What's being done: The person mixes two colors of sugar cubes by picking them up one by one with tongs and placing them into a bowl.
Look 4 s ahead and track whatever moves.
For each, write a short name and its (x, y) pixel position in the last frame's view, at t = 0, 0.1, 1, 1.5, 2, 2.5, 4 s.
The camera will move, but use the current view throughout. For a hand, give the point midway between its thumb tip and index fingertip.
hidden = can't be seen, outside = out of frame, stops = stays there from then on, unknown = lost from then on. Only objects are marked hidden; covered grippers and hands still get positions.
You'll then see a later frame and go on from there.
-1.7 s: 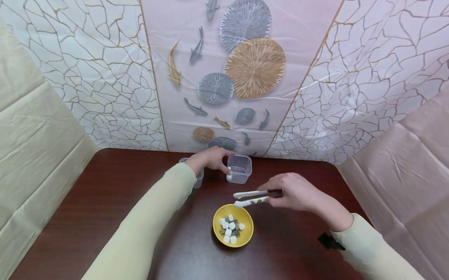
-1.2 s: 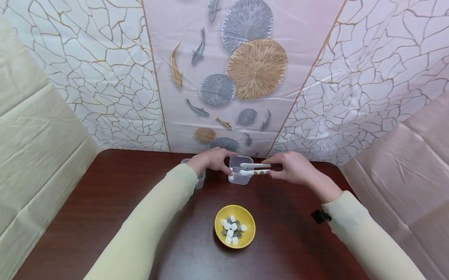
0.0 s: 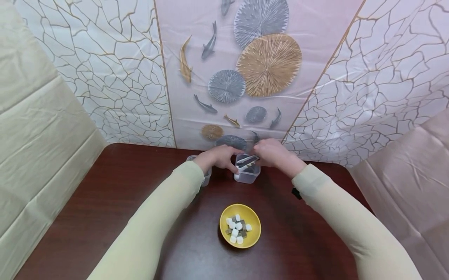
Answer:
metal tongs with white tips: (249, 163) (249, 162) (250, 167) (249, 167) (253, 166) (263, 162) (265, 202)
white sugar cube: hidden hidden hidden hidden (243, 171) (246, 165) (248, 221)
right hand: (259, 160) (258, 161) (262, 167) (261, 166) (266, 166) (276, 162) (277, 199)

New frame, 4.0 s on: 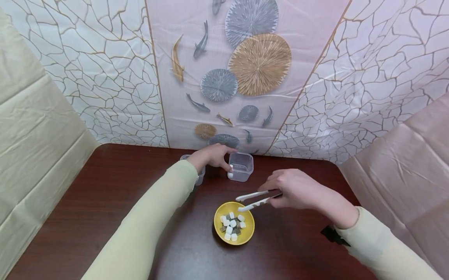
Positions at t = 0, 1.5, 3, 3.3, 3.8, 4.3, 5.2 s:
metal tongs with white tips: (258, 199) (243, 162) (254, 163) (255, 180) (258, 199) (259, 206) (261, 161)
white sugar cube: hidden hidden (236, 166) (235, 183) (239, 204) (236, 217) (236, 217)
right hand: (269, 196) (253, 160) (265, 163) (267, 178) (269, 196) (269, 202) (271, 158)

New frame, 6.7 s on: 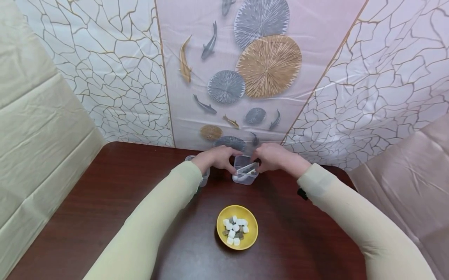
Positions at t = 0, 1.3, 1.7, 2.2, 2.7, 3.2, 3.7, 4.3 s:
metal tongs with white tips: (248, 170) (264, 165) (264, 192) (264, 218) (262, 221) (262, 215) (268, 193) (273, 194)
white sugar cube: (236, 177) (246, 167) (243, 195) (244, 225) (241, 233) stops
left hand: (245, 163) (245, 162) (245, 162) (245, 162) (245, 162) (244, 159) (238, 152) (204, 157)
right hand: (260, 166) (276, 164) (275, 189) (276, 214) (275, 218) (275, 211) (279, 193) (283, 194)

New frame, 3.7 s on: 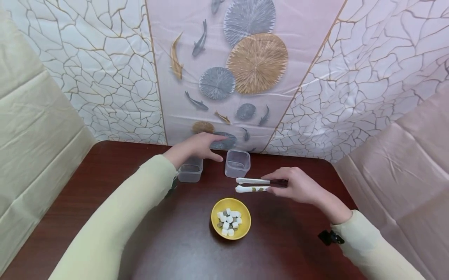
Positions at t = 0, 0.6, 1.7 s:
metal tongs with white tips: (260, 185) (264, 186) (274, 173)
left hand: (229, 148) (197, 153) (165, 176)
right hand: (269, 185) (274, 186) (282, 176)

